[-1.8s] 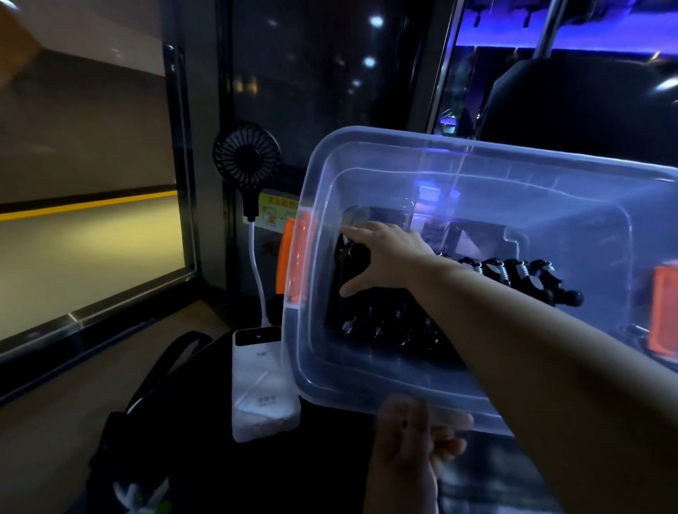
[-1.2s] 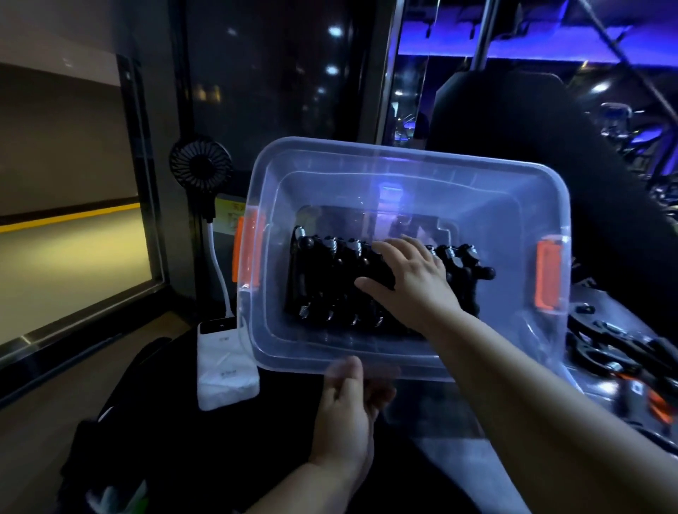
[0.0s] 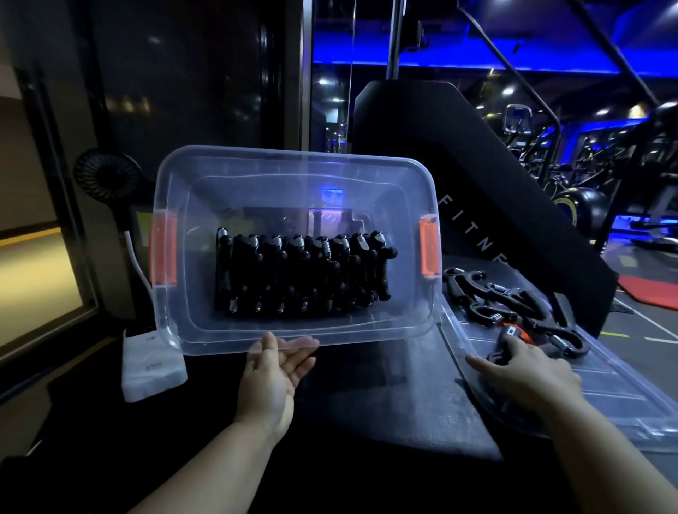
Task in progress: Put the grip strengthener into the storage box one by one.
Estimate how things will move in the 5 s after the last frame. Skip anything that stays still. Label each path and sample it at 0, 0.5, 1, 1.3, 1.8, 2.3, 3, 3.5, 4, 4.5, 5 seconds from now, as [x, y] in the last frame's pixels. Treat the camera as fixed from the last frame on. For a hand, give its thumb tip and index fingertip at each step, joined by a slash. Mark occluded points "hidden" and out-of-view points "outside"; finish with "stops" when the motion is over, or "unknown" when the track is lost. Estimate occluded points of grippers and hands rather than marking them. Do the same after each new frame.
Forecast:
black grip strengthener: [514, 358] [523, 368] [475, 317] [394, 259] [346, 229] [338, 231] [333, 228] [343, 229] stops
black grip strengthener: [561, 331] [561, 331] [561, 331] [561, 331] [561, 331] [561, 331] [561, 331] [561, 331] [561, 331] [540, 332] [508, 344]
right hand: [464, 352]/[500, 348] [477, 376]/[503, 344] [446, 330]/[464, 309] [372, 279]/[384, 252] [321, 237]/[331, 219] [314, 227]/[325, 227] [322, 234]/[334, 215] [418, 280]/[418, 269] [506, 323]/[529, 322] [498, 329]/[521, 337] [475, 340]/[494, 344]

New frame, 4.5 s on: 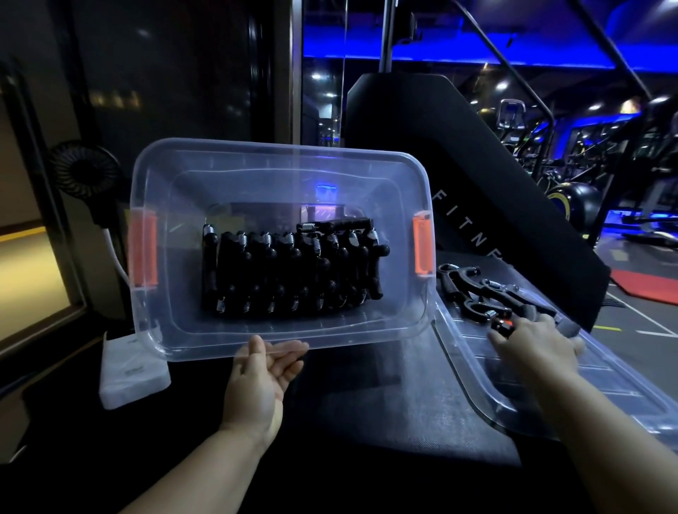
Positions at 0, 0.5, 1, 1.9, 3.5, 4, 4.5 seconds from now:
black grip strengthener: [535, 329] [503, 341] [455, 342] [375, 353] hidden hidden [253, 226]
right hand: [494, 326]/[517, 335] [470, 338]/[490, 341] [440, 310]/[463, 322] [348, 353]/[381, 322] unknown

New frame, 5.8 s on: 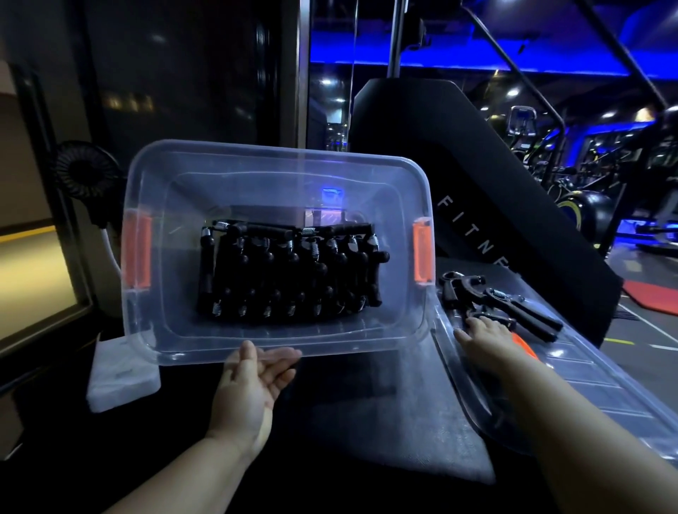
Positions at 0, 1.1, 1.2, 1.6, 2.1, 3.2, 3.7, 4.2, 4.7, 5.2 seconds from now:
black grip strengthener: [482, 321] [475, 343] [476, 345] [481, 363] [484, 382] [417, 366] [387, 340] [374, 333] [332, 220] [320, 210]
right hand: [455, 328]/[467, 320] [461, 349]/[483, 348] [462, 355]/[484, 350] [459, 393]/[472, 377] [452, 397]/[479, 361] [419, 371]/[419, 354] [370, 330]/[378, 310] [356, 316]/[373, 295] [322, 212]/[328, 198] [320, 220]/[307, 210]

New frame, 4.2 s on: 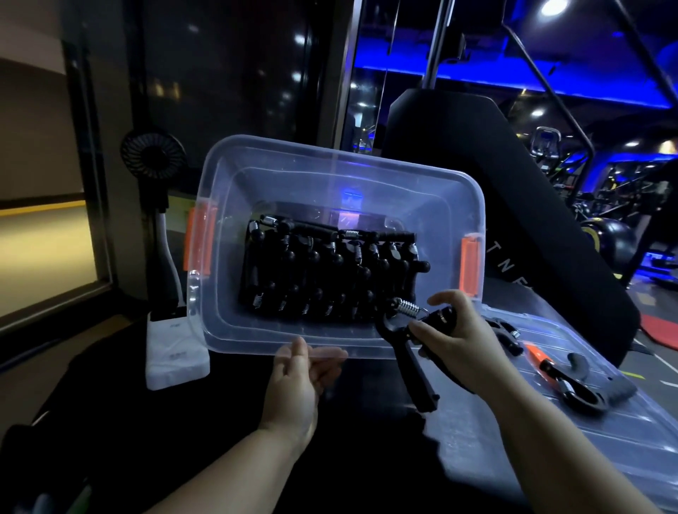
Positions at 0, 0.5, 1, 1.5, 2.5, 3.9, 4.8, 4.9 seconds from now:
black grip strengthener: [424, 341] [392, 228] [369, 215] [368, 225] [378, 226] stops
black and gray grip strengthener: [585, 387] [585, 387] [585, 387] [585, 387] [585, 387] [583, 384] [478, 359] [459, 366]
right hand: [410, 323]/[427, 304] [389, 219]/[396, 207] [372, 226]/[360, 215] [355, 228]/[361, 221] [386, 277]/[388, 256] [547, 377]/[550, 371] [470, 324]/[484, 326] [446, 333]/[466, 332]

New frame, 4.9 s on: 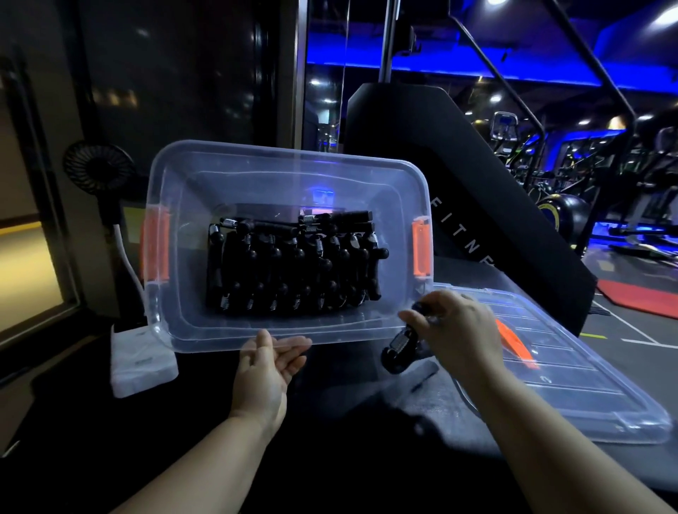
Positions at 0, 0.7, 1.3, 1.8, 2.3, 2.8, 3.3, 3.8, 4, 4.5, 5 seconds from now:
black and gray grip strengthener: [411, 339] [379, 362] [349, 312] [306, 230] [249, 207] [238, 213] [240, 213] [249, 215] stops
black grip strengthener: [457, 309] [457, 309] [457, 309] [457, 309] [457, 309] [457, 309] [457, 309] [457, 309] [457, 309] [457, 309] [442, 304]
right hand: [399, 311]/[418, 308] [375, 364]/[381, 329] [341, 317]/[354, 287] [294, 235]/[296, 213] [235, 214]/[235, 196] [223, 219]/[223, 204] [223, 224]/[227, 203] [277, 248]/[280, 228] [313, 261]/[315, 249] [385, 282]/[387, 275] [443, 302]/[444, 295]

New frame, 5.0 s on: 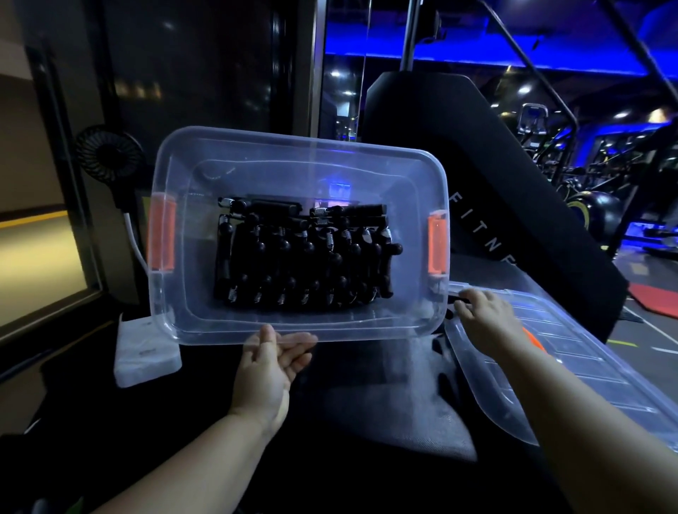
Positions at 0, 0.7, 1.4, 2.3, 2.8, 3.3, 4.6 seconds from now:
black grip strengthener: [458, 305] [457, 312] [465, 324] [489, 287] [403, 240] [336, 201] [316, 203]
right hand: [459, 303]/[460, 296] [431, 319]/[451, 310] [446, 338]/[482, 338] [488, 297]/[508, 326] [403, 251]/[419, 249] [320, 204]/[345, 200] [324, 197]/[355, 182]

